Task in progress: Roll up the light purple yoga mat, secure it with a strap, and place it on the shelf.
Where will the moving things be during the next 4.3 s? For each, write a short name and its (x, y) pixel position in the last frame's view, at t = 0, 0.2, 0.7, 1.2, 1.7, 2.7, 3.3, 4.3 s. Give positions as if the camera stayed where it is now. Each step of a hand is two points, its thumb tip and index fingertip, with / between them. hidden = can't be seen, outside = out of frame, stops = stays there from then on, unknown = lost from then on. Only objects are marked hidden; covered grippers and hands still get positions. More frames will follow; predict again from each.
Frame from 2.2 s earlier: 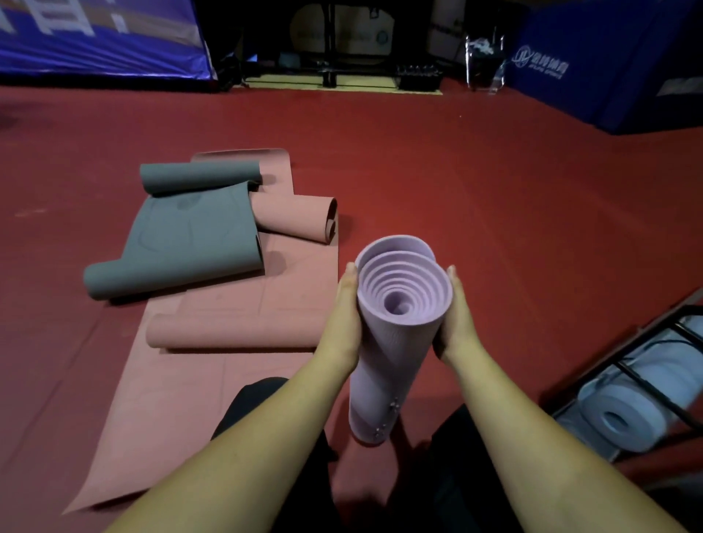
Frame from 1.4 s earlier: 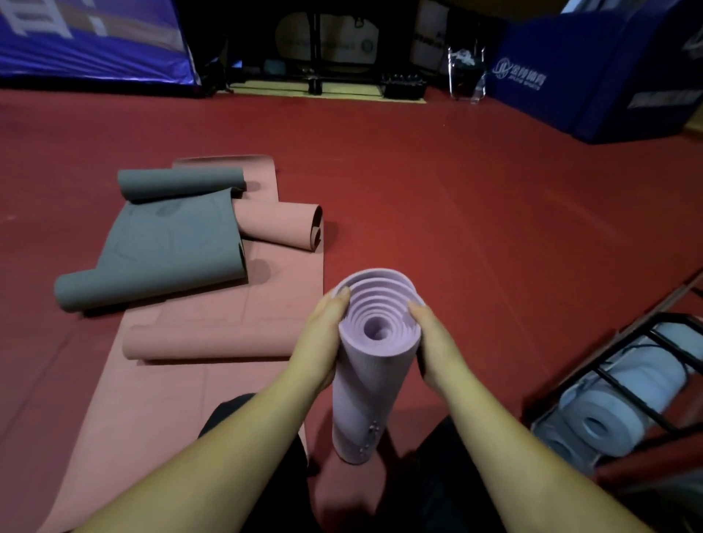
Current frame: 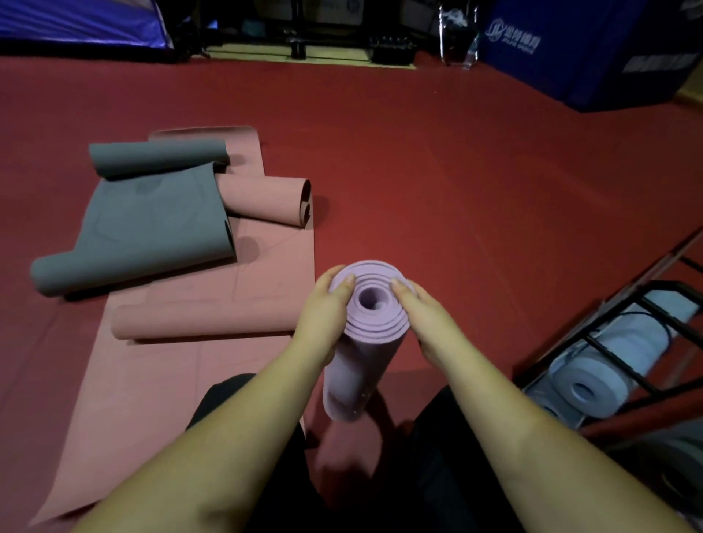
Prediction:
light purple yoga mat: (362, 346) (368, 343) (431, 323) (534, 361) (546, 396) (533, 402) (481, 352) (364, 369)
black elastic strap: hidden hidden hidden hidden (570, 522) (541, 520) (567, 346) (371, 262)
left hand: (352, 280)/(350, 272) (363, 270)/(360, 262) (458, 273)/(447, 261) (569, 330)/(564, 320) (604, 390)/(593, 370) (594, 386)/(592, 374) (531, 339)/(525, 317) (365, 321)/(379, 287)
right hand: (390, 284)/(381, 283) (397, 274)/(387, 277) (476, 269)/(467, 274) (591, 372)/(560, 365) outside (529, 509)/(532, 513) (556, 343)/(556, 354) (372, 270)/(370, 271)

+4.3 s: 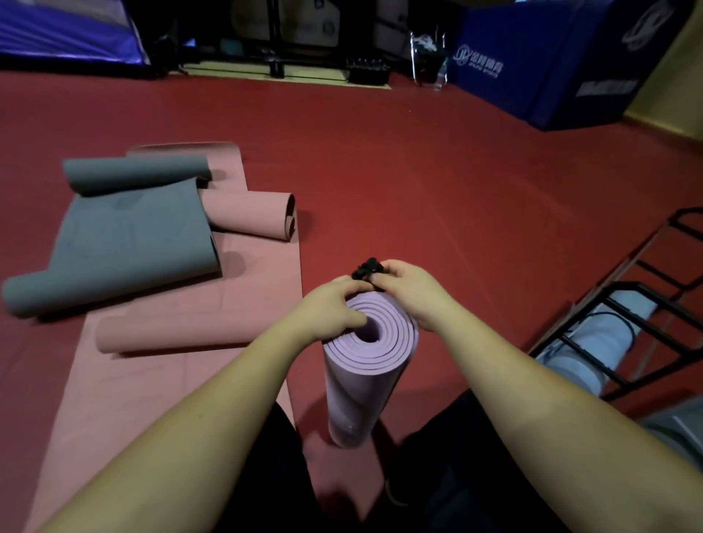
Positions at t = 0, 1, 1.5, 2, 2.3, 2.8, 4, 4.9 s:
light purple yoga mat: (365, 371) (357, 355) (354, 336) (361, 334) (361, 334) (385, 337) (378, 340) (387, 302)
black elastic strap: (369, 269) (377, 263) (366, 304) (354, 314) (357, 326) (382, 334) (373, 376) (373, 351)
left hand: (366, 325)/(377, 293) (347, 300)/(343, 263) (355, 277)/(338, 266) (294, 251)/(339, 259) (319, 290)/(329, 304) (344, 314)/(360, 286) (339, 308)/(348, 322) (348, 298)/(360, 306)
right hand: (369, 278)/(367, 278) (401, 272)/(410, 276) (374, 348)/(391, 354) (394, 310)/(386, 340) (380, 325)/(389, 342) (444, 294)/(430, 286) (410, 323)/(398, 334) (415, 315)/(398, 315)

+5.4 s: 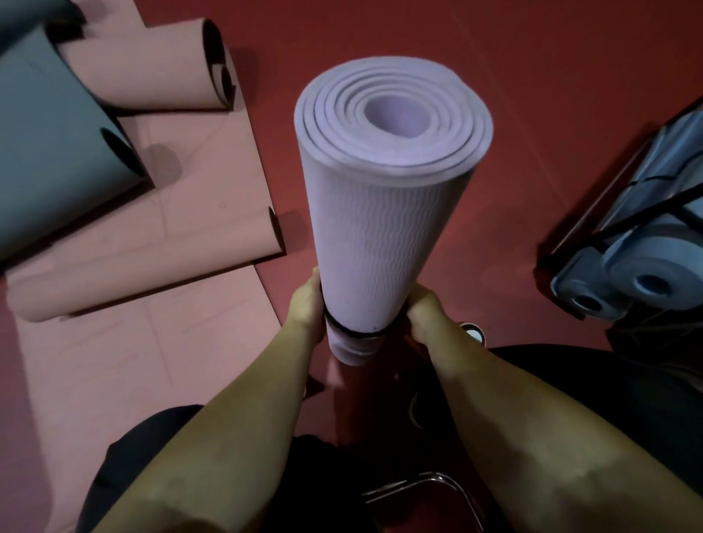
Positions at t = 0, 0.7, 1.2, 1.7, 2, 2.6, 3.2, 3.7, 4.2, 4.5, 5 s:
light purple yoga mat: (376, 220) (414, 117) (572, 454) outside outside outside outside outside outside outside outside
black elastic strap: (358, 332) (408, 139) (631, 308) outside outside outside outside outside outside outside outside
left hand: (325, 270)/(338, 274) (300, 135)/(331, 142) (594, 350)/(506, 292) outside outside outside outside outside outside outside outside
right hand: (398, 280)/(390, 288) (477, 192)/(420, 196) (585, 389)/(504, 347) outside/(654, 470) outside outside outside outside outside outside outside

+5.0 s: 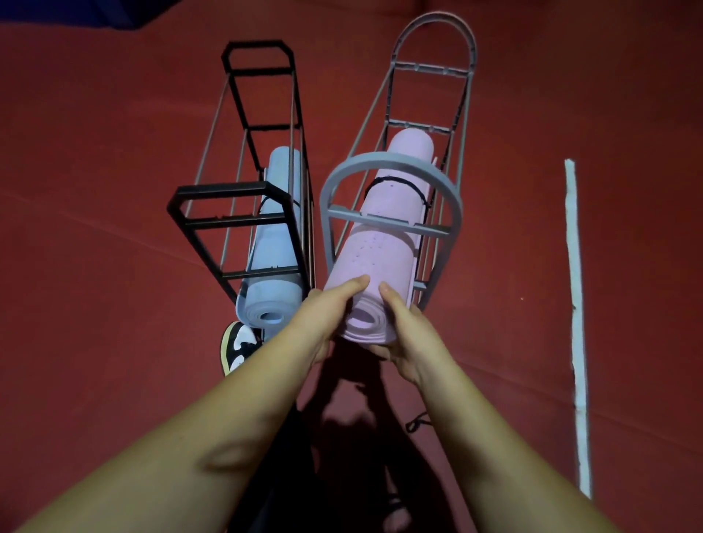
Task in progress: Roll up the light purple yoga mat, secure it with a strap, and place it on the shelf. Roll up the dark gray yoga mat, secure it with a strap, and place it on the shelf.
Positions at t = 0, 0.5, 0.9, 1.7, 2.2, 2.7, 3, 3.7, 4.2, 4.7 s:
light purple yoga mat: (387, 231) (398, 190) (392, 188) outside hidden hidden hidden hidden hidden hidden
black elastic strap: (398, 182) (408, 148) (401, 146) hidden hidden hidden hidden hidden hidden hidden
left hand: (370, 277)/(348, 293) (384, 240)/(370, 257) (380, 235)/(374, 262) outside unknown
right hand: (376, 285)/(377, 297) (390, 248)/(394, 256) (389, 239)/(411, 257) outside outside outside outside outside outside outside

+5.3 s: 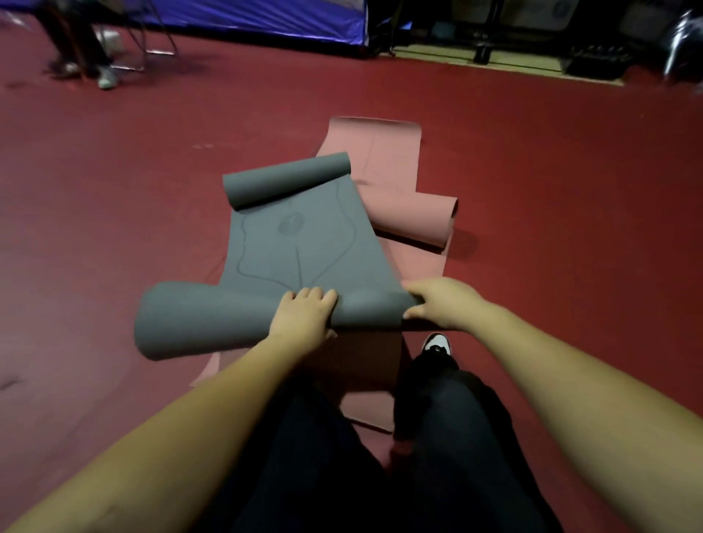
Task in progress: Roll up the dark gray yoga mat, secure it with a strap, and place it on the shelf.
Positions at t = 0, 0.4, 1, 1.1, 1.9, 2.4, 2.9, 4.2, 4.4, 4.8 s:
dark gray yoga mat: (299, 251) (289, 261) (293, 280) (293, 278) (290, 282) (288, 283) stops
left hand: (336, 329)/(331, 298) (295, 326)/(269, 341) (294, 345)/(287, 354) (292, 349)/(280, 356) (288, 372)/(274, 381) (270, 366)/(268, 365) (244, 379)/(228, 401) (235, 390)/(231, 403) (240, 380)/(234, 393) (255, 384)/(232, 418)
right hand: (405, 316)/(414, 301) (400, 320)/(412, 315) (388, 347)/(417, 369) (386, 362)/(404, 374) (375, 371)/(403, 373) (385, 354)/(395, 359) (391, 366)/(398, 364) (377, 385)/(416, 389) (382, 373)/(411, 388) (381, 349)/(402, 357)

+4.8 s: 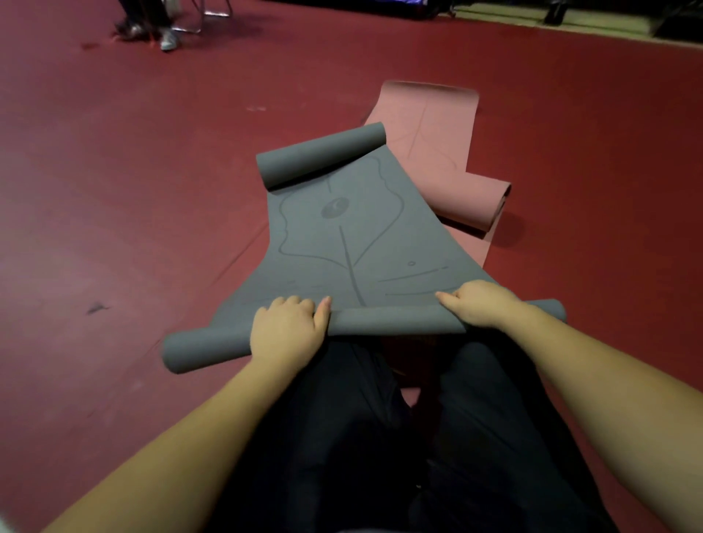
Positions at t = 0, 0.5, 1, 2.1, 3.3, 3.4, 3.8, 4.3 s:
dark gray yoga mat: (345, 240) (346, 244) (345, 241) (346, 245) (339, 253) (339, 250) (342, 251) (337, 232)
left hand: (328, 305)/(304, 335) (313, 300)/(306, 320) (315, 296)/(304, 314) (326, 293)/(311, 305) (327, 297)/(317, 318) (327, 296)/(316, 312) (324, 297)/(317, 302) (331, 248)/(301, 272)
right hand: (438, 293)/(455, 305) (436, 293)/(457, 306) (434, 294)/(459, 312) (436, 299)/(463, 312) (426, 292)/(435, 297) (426, 285)/(436, 298) (431, 297)/(453, 304) (424, 244)/(445, 259)

